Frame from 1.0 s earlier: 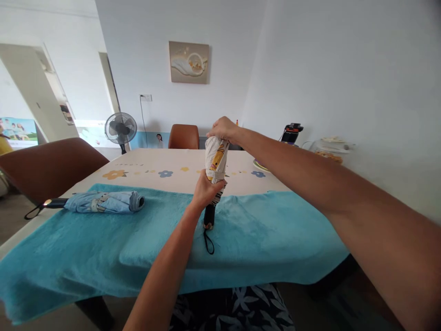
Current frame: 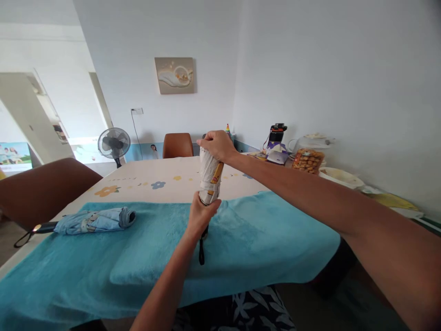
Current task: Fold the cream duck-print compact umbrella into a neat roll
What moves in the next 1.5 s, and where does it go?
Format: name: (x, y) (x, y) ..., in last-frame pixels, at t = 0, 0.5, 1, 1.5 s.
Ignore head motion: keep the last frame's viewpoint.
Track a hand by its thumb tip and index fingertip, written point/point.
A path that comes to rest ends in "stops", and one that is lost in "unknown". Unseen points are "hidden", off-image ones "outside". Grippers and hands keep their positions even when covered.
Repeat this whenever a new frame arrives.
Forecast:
cream duck-print compact umbrella: (209, 182) (194, 206) (192, 210) (196, 213)
left hand: (220, 199)/(209, 194) (209, 228)/(199, 223) stops
right hand: (198, 141)/(205, 147) (209, 187)/(216, 194) (204, 200)/(208, 204) (208, 208)/(210, 207)

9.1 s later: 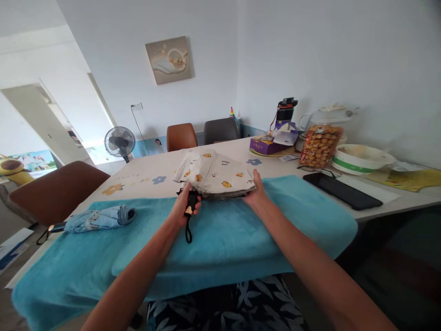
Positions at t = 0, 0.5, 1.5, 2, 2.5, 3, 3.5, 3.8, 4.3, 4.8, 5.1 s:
cream duck-print compact umbrella: (209, 176) (178, 163) (186, 183) (187, 183) (194, 177) (184, 182) (189, 173) (181, 182) (178, 186) (182, 185) (186, 185)
left hand: (189, 181)/(195, 191) (194, 188)/(191, 196) (190, 192)/(192, 193) (188, 192)/(191, 192) (180, 190)/(181, 190) (187, 192)/(187, 193) (189, 195)/(188, 194) (187, 187)/(190, 193) (189, 185)/(194, 192) (191, 193)/(191, 203) (188, 192)/(188, 187)

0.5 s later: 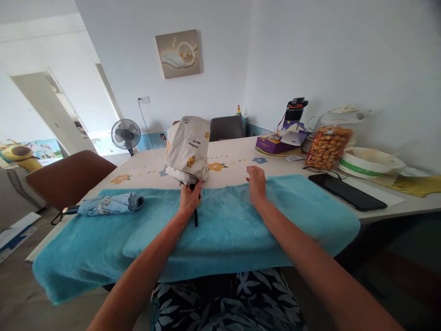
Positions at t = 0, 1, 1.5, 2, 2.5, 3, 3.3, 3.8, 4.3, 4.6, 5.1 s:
cream duck-print compact umbrella: (188, 156) (194, 176) (194, 176) (202, 171) (192, 174) (198, 166) (189, 175) (187, 178) (189, 177) (194, 178) (199, 179)
left hand: (202, 181)/(199, 188) (197, 185)/(199, 186) (196, 184)/(198, 185) (187, 183)/(189, 183) (194, 185)/(194, 185) (196, 187)/(196, 186) (195, 180)/(198, 185) (197, 178)/(201, 185) (198, 185)/(197, 196) (196, 184)/(196, 180) (199, 168)/(202, 167)
right hand: (247, 168)/(249, 167) (212, 180)/(208, 179) (225, 171)/(220, 171) (244, 165)/(240, 163) (211, 178)/(209, 169) (218, 128)/(215, 130) (191, 162)/(194, 165) (205, 181)/(208, 181) (207, 181)/(209, 180) (206, 180)/(205, 177) (208, 177)/(207, 179)

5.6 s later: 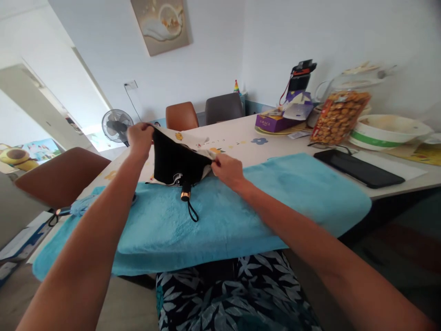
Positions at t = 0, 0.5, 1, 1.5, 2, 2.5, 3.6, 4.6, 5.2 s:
cream duck-print compact umbrella: (183, 163) (189, 165) (191, 166) (188, 163) (190, 164) (181, 127) (202, 161) (206, 162) (206, 160)
right hand: (215, 161)/(214, 162) (205, 176)/(207, 177) (216, 166)/(208, 149) (208, 177)/(202, 164) (216, 167)/(215, 156) (237, 147)/(241, 142) (222, 161)/(219, 163) (206, 173)/(208, 174) (213, 169)/(212, 168)

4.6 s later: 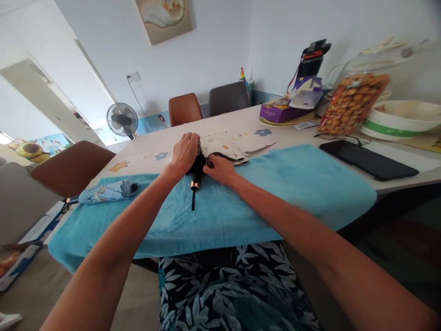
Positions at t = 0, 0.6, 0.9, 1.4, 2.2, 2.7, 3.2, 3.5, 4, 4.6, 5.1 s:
cream duck-print compact umbrella: (205, 154) (206, 152) (202, 153) (201, 153) (204, 154) (207, 155) (207, 155) (189, 135) (193, 151) (202, 152) (203, 151)
left hand: (195, 141)/(199, 141) (194, 158)/(194, 159) (189, 154)/(190, 157) (184, 154)/(185, 157) (198, 158)/(205, 147) (208, 155)/(211, 156) (193, 136)/(198, 135) (142, 94)/(147, 89) (158, 154)/(156, 147) (202, 153)/(206, 154) (204, 139)/(207, 140)
right hand: (205, 165)/(207, 166) (212, 161)/(211, 160) (210, 161)/(210, 156) (217, 147)/(216, 150) (215, 152)/(213, 149) (220, 154)/(219, 148) (212, 165)/(213, 167) (214, 165)/(214, 163) (212, 160)/(210, 158) (216, 154)/(215, 151) (207, 158)/(211, 159)

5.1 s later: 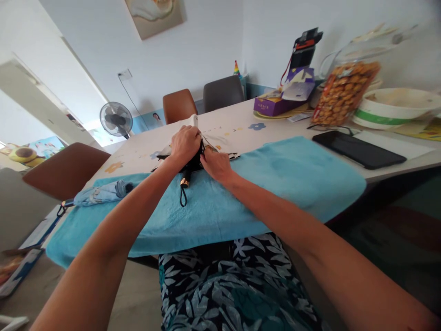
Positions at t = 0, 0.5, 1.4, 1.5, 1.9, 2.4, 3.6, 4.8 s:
cream duck-print compact umbrella: (196, 148) (178, 129) (185, 153) (184, 153) (185, 154) (184, 152) (190, 149) (197, 141)
right hand: (201, 155)/(205, 156) (202, 166)/(202, 165) (197, 163)/(197, 162) (195, 158)/(196, 160) (189, 134)/(189, 137) (195, 162)/(194, 164) (196, 165)/(181, 159) (222, 130)/(227, 124)

